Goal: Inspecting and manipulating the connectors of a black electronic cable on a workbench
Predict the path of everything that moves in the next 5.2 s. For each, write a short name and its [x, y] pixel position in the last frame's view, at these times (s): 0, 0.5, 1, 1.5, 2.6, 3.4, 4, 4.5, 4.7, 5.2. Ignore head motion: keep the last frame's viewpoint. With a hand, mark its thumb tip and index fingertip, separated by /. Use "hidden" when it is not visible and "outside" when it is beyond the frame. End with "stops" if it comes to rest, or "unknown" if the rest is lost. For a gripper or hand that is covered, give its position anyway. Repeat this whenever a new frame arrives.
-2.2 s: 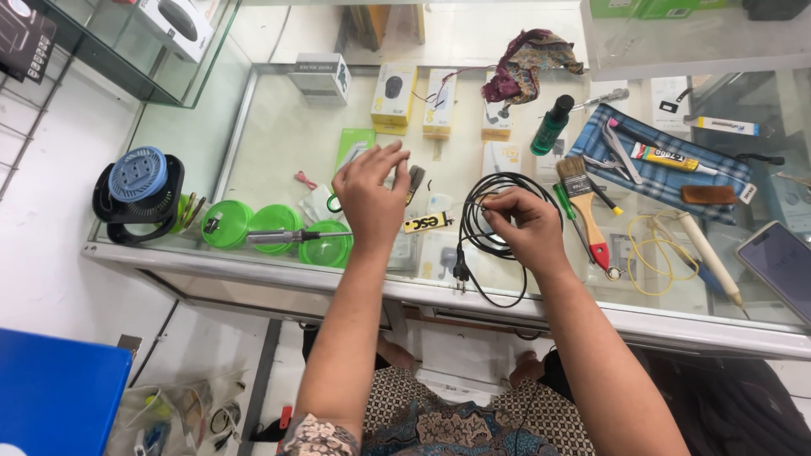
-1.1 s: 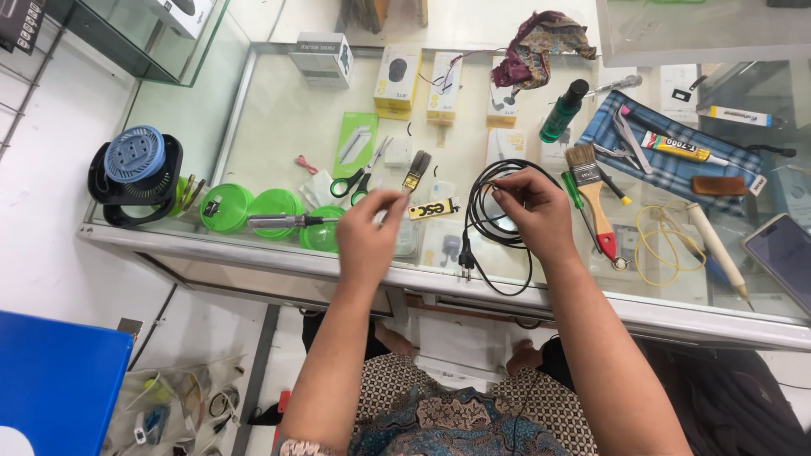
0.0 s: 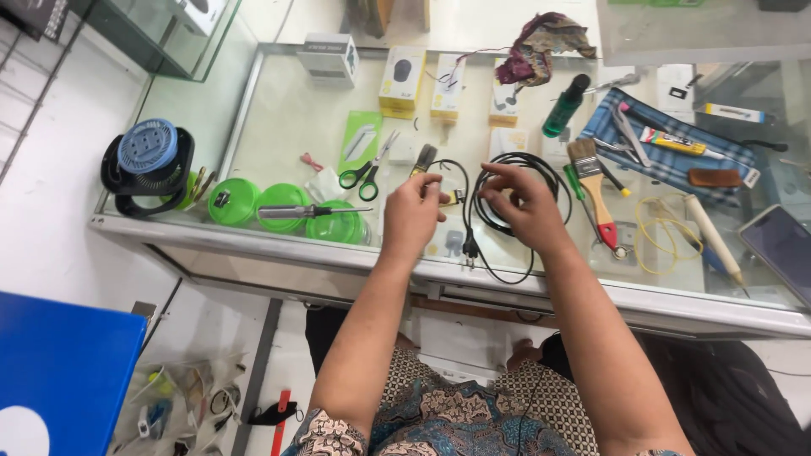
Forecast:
left hand: [433, 184]/[441, 180] [477, 168]/[463, 159] [494, 191]/[502, 184] [497, 195]/[502, 194] [480, 190]/[484, 181] [486, 196]/[484, 194] [456, 192]/[450, 171] [200, 188]/[197, 180] [202, 187]/[196, 179] [195, 190]/[197, 185]
right hand: [485, 196]/[483, 166] [478, 204]/[472, 191] [514, 181]/[501, 175] [507, 172]/[509, 172] [513, 180]/[517, 177] [667, 279]/[675, 270] [537, 233]/[534, 226] [535, 236]/[531, 229] [533, 237]/[529, 231] [528, 235]/[520, 230]

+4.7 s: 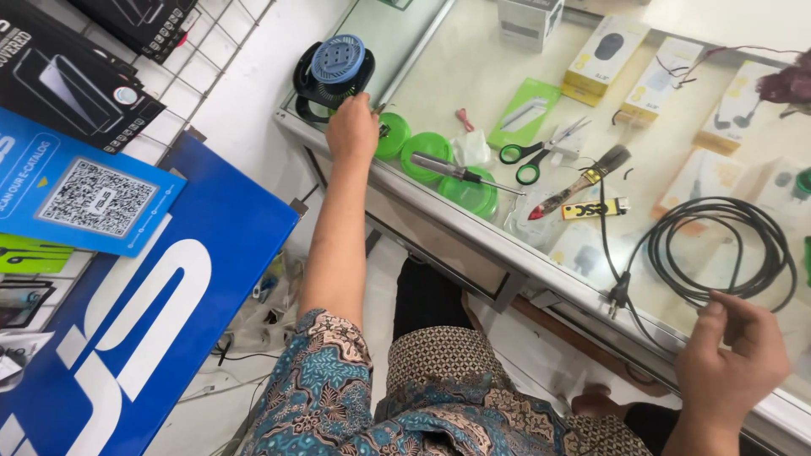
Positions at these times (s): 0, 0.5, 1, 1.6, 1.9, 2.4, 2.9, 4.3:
black coiled power cable: [710, 256] [710, 256] [710, 256] [710, 256] [710, 256] [716, 257] [681, 263] [708, 254]
small metal cutter: [378, 111] [376, 110] [380, 101] [653, 222] [582, 197] [553, 222] [636, 177] outside
left hand: [373, 115]/[370, 105] [366, 115]/[368, 112] [367, 103]/[365, 102] [643, 223]/[637, 218] [581, 188]/[581, 184] [547, 210]/[549, 204] [671, 179]/[659, 178] [749, 168]/[758, 162]
right hand: [722, 307]/[718, 298] [721, 304]/[713, 295] [723, 304]/[713, 297] [731, 311]/[719, 302] [733, 308]/[725, 298] [589, 199]/[600, 187] [693, 193]/[700, 177] [797, 182]/[801, 160]

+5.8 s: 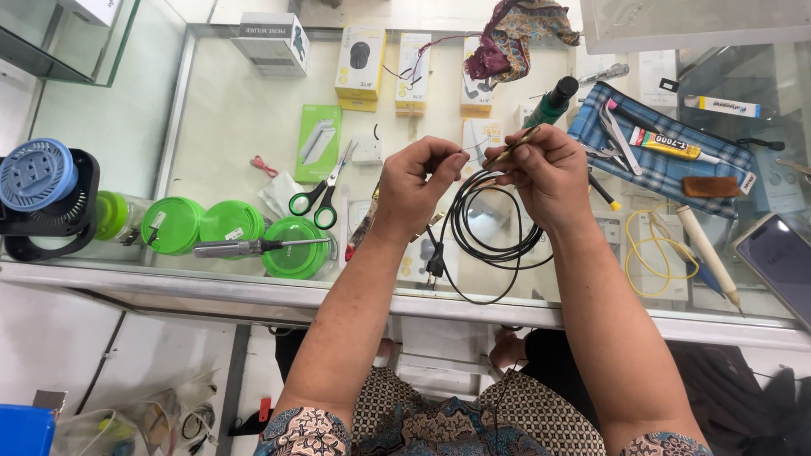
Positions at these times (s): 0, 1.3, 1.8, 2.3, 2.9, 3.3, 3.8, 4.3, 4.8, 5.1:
small metal cutter: [513, 147] [502, 148] [500, 148] [516, 141] [516, 138] [515, 140] [511, 145] [498, 153] [505, 146] [504, 154]
left hand: [462, 155]/[463, 157] [456, 152]/[473, 129] [465, 156]/[471, 144] [469, 160]/[463, 149] [456, 150]/[458, 148] [452, 150]/[454, 150] [454, 152]/[456, 151] [454, 144]/[458, 143] [445, 141]/[445, 140] [456, 146]/[456, 149]
right hand: [520, 149]/[512, 140] [507, 151]/[500, 144] [504, 152]/[499, 145] [521, 142]/[513, 133] [524, 137]/[521, 128] [520, 140]/[523, 128] [516, 146]/[522, 123] [495, 159]/[495, 140] [492, 152]/[494, 139] [495, 155]/[500, 150]

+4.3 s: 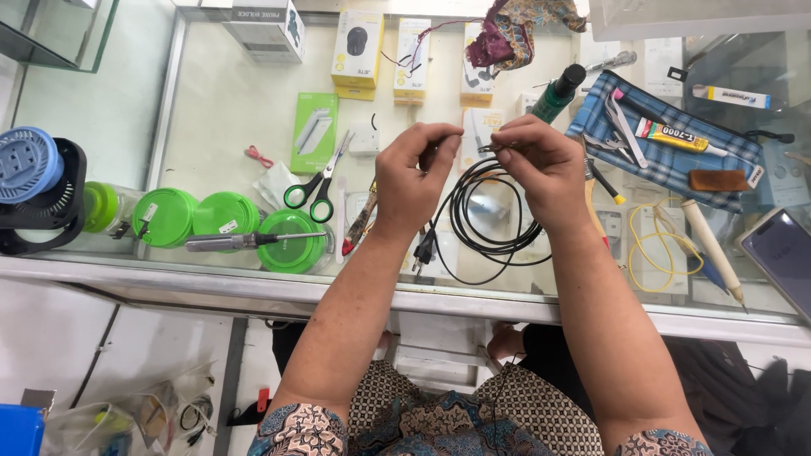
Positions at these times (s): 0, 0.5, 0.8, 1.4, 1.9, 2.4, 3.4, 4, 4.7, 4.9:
small metal cutter: [501, 146] [507, 137] [507, 146] [521, 126] [514, 129] [513, 138] [504, 135] [510, 130] [510, 132] [522, 130]
left hand: [455, 135]/[460, 134] [446, 132]/[446, 132] [458, 138]/[457, 141] [466, 154]/[468, 152] [464, 149]/[466, 150] [463, 141]/[465, 142] [463, 139]/[466, 141] [464, 142]/[466, 145] [466, 157]/[467, 158] [472, 150]/[473, 144]
right hand: [497, 151]/[498, 131] [495, 144]/[497, 131] [497, 147]/[502, 142] [518, 128]/[521, 122] [517, 131]/[510, 127] [490, 145]/[494, 126] [498, 140]/[495, 124] [506, 137]/[509, 117] [510, 138]/[503, 107] [522, 135]/[506, 124]

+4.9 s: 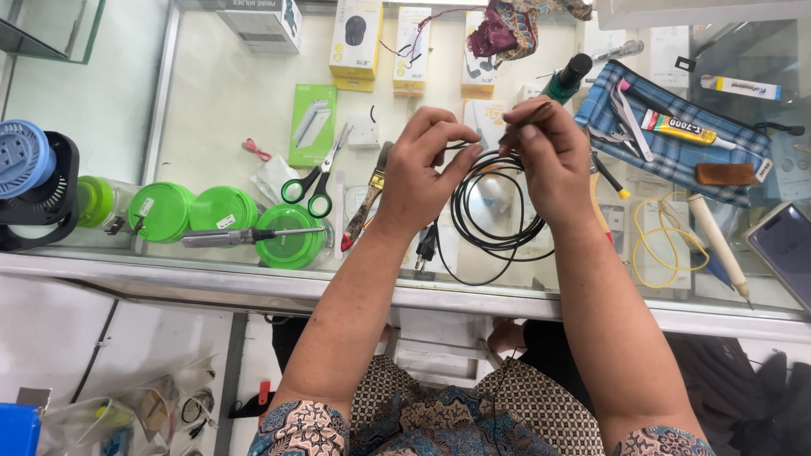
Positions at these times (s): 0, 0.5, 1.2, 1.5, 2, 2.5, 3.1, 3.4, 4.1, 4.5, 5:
small metal cutter: [526, 122] [540, 127] [536, 123] [540, 121] [535, 122] [539, 113] [527, 114] [526, 116] [511, 124] [504, 132] [501, 132]
left hand: [474, 143]/[474, 137] [461, 136]/[473, 112] [467, 131]/[469, 132] [442, 123]/[444, 121] [462, 136]/[459, 133] [473, 139]/[480, 140] [465, 143]/[472, 144] [461, 143]/[468, 144] [462, 142]/[466, 143] [466, 148]/[469, 150] [465, 150]/[467, 151]
right hand: [526, 127]/[509, 115] [519, 132]/[548, 137] [480, 138]/[523, 146] [487, 132]/[530, 141] [529, 130]/[532, 136] [550, 110]/[528, 92] [532, 115]/[512, 88] [534, 113]/[511, 100] [517, 119]/[501, 98] [509, 126]/[492, 102] [508, 128]/[489, 109]

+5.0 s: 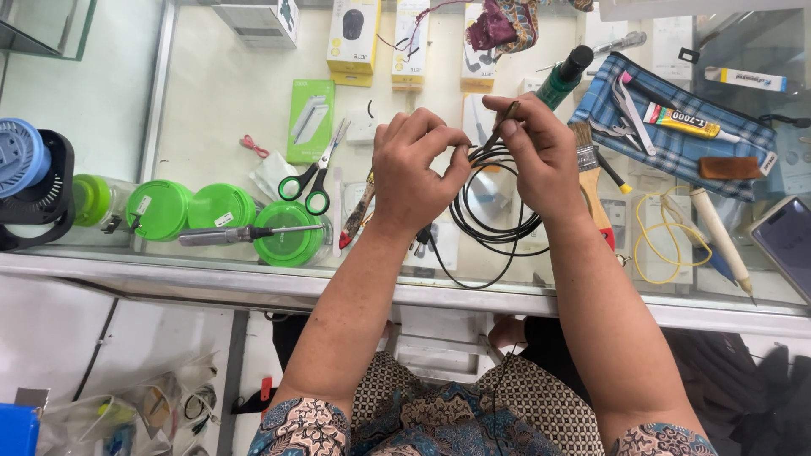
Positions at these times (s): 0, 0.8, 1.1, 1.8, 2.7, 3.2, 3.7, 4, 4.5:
small metal cutter: [499, 127] [495, 125] [492, 126] [490, 123] [476, 107] [486, 115] [488, 118] [494, 120] [474, 128]
left hand: [463, 145]/[465, 146] [462, 143]/[475, 133] [460, 140]/[475, 105] [463, 134]/[470, 127] [457, 130]/[459, 123] [466, 135]/[463, 126] [470, 138]/[469, 131] [473, 137]/[471, 129] [443, 113]/[446, 109]
right hand: [506, 122]/[488, 103] [500, 124]/[485, 106] [499, 121]/[487, 101] [481, 133]/[483, 118] [503, 120]/[510, 117] [498, 125]/[500, 106] [487, 129]/[490, 120] [484, 133]/[492, 114] [476, 142]/[473, 116]

